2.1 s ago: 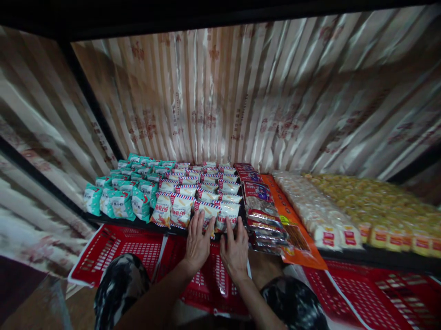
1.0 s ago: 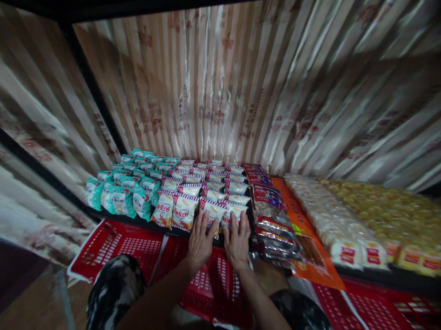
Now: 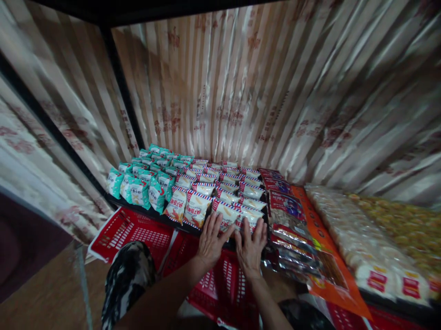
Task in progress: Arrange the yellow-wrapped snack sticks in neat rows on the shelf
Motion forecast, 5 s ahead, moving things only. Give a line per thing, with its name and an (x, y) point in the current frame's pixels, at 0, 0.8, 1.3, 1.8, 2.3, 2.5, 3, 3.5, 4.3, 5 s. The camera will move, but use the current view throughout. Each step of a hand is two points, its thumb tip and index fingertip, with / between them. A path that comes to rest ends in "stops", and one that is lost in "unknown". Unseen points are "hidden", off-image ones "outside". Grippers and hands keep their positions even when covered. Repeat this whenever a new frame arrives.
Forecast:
left hand: (221, 234)/(234, 227) (174, 218)/(174, 204) (177, 211)/(171, 196) (177, 207)/(172, 194) (181, 219)/(177, 201) (183, 223)/(182, 204) (190, 229)/(195, 213) (190, 231)/(195, 213) (185, 252)/(193, 235) (142, 302)/(159, 274)
right hand: (237, 232)/(246, 219) (193, 239)/(185, 222) (195, 234)/(187, 216) (193, 227)/(189, 210) (196, 229)/(192, 212) (194, 232)/(190, 215) (212, 232)/(214, 216) (208, 234)/(211, 220) (184, 257)/(185, 240) (146, 296)/(145, 274)

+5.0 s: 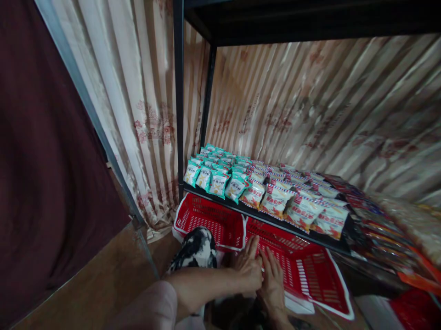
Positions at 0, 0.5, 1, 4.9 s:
right hand: (257, 271)/(262, 252) (223, 240)/(220, 223) (208, 184)/(199, 169) unknown

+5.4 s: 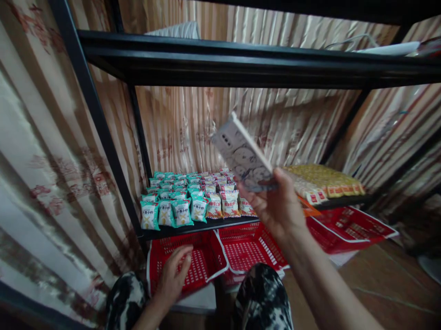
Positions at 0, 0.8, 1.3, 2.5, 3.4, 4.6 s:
smartphone in a white patterned case: (244, 156) (181, 246) (179, 251) (192, 243) (185, 255) (194, 256)
left hand: (188, 257)/(192, 250) (170, 251)/(187, 236) (164, 253)/(187, 243) (180, 239)/(201, 238) (172, 250)/(195, 246) (183, 251)/(202, 249)
right hand: (274, 167)/(257, 165) (183, 269)/(201, 234) (205, 265)/(205, 239) (216, 250)/(209, 238) (210, 256)/(203, 246) (220, 257)/(211, 254)

